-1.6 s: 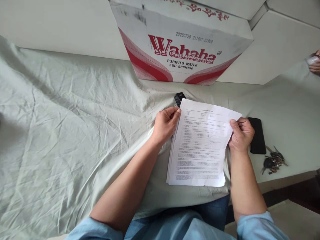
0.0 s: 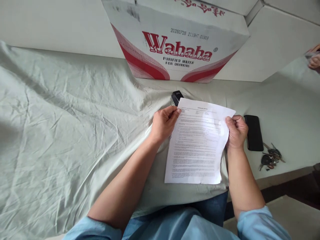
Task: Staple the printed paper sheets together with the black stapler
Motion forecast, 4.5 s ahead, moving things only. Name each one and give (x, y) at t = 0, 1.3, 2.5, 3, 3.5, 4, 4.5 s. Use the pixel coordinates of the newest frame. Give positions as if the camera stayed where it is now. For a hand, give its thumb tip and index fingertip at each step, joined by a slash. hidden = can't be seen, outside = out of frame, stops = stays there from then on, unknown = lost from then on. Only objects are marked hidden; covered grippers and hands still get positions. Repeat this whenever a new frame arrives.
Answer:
stack of printed paper sheets: (197, 141) (213, 152) (211, 148) (210, 136) (205, 136) (204, 138) (204, 139)
black stapler: (177, 98) (177, 98) (181, 104) (175, 100) stops
left hand: (184, 108)/(180, 117) (175, 100)/(173, 110) (181, 115)/(189, 113) (173, 96)/(178, 118) (191, 115)/(177, 119) (190, 109)/(176, 118) (186, 105)/(176, 116)
right hand: (226, 116)/(229, 121) (224, 125)/(220, 127) (221, 125)/(217, 126) (227, 123)/(224, 121) (227, 119)/(229, 122) (226, 117)/(228, 119) (226, 117)/(228, 118)

